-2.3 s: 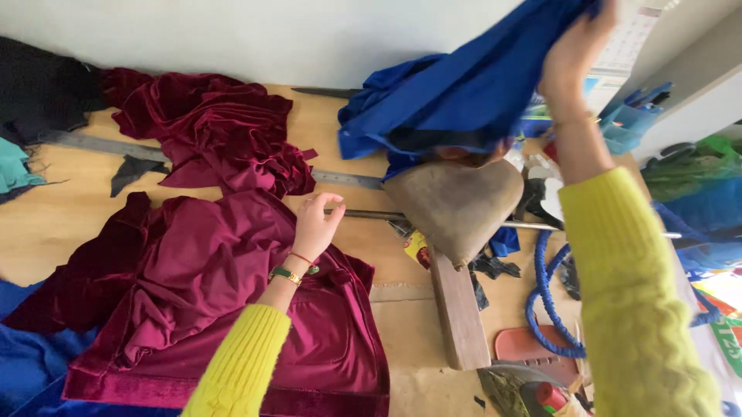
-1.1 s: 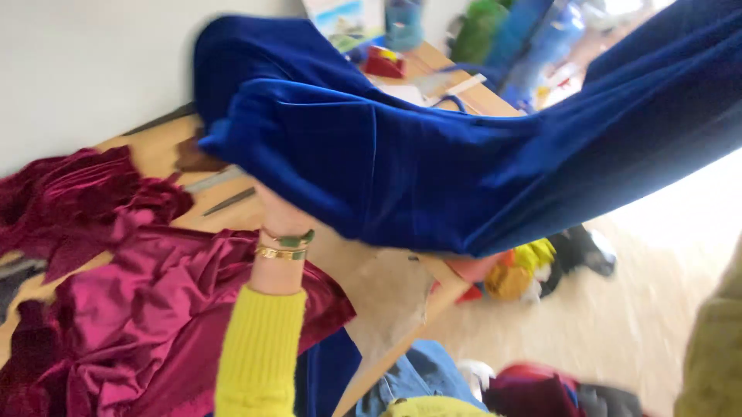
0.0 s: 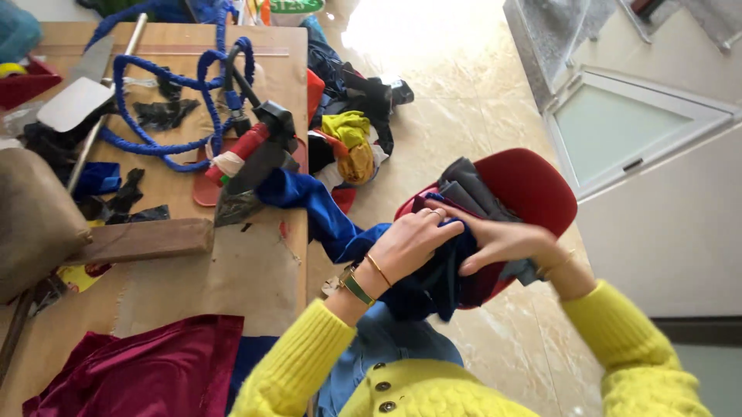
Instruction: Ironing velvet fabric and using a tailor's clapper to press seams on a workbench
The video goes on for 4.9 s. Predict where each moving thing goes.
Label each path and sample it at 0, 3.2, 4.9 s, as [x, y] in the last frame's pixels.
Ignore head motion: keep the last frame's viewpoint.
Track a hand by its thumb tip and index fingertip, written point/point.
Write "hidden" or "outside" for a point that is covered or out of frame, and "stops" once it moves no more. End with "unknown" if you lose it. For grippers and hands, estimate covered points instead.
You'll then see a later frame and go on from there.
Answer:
dark blue velvet garment: [412, 261] [436, 140] [485, 220]
left hand: [437, 244]/[461, 227] [262, 124]/[265, 113] [420, 285]/[419, 269]
right hand: [457, 272]/[430, 203] outside unknown

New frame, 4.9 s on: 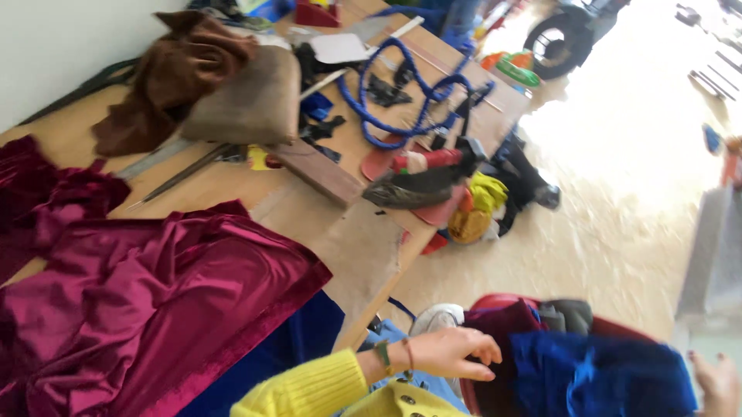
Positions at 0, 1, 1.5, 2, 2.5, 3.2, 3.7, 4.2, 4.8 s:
brown padded pressing cushion: [249, 102] [249, 102] [267, 95] [253, 100] [225, 142] [138, 74] [143, 91] stops
burgundy velvet garment: [151, 307] [151, 307] [151, 307] [151, 307] [151, 307] [151, 307] [151, 307] [141, 323] [158, 333]
left hand: [492, 376]/[497, 361] [400, 269]/[392, 254] [344, 303]/[306, 296] [297, 346]/[251, 356] [280, 348]/[230, 349] [244, 355]/[225, 353] [28, 334]/outside outside outside

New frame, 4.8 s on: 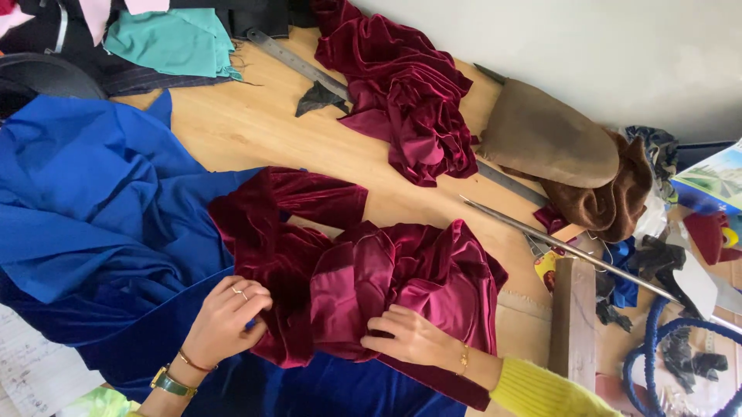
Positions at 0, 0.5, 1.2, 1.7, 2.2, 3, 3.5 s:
burgundy velvet garment: [371, 284] [372, 235] [369, 256] stops
large royal blue velvet cloth: [128, 255] [128, 255] [128, 255] [128, 255] [223, 356] [217, 318] [231, 365]
left hand: [255, 313]/[267, 306] [282, 160]/[257, 120] [163, 388]/[127, 391] [181, 385]/[176, 378] [324, 315]/[309, 299] [108, 251]/[42, 268] [316, 266]/[302, 280]
right hand: [369, 332]/[364, 336] [409, 143]/[434, 99] [384, 325]/[381, 294] [358, 359]/[347, 327] [359, 357]/[349, 322] [361, 361]/[349, 329] [365, 354]/[352, 324]

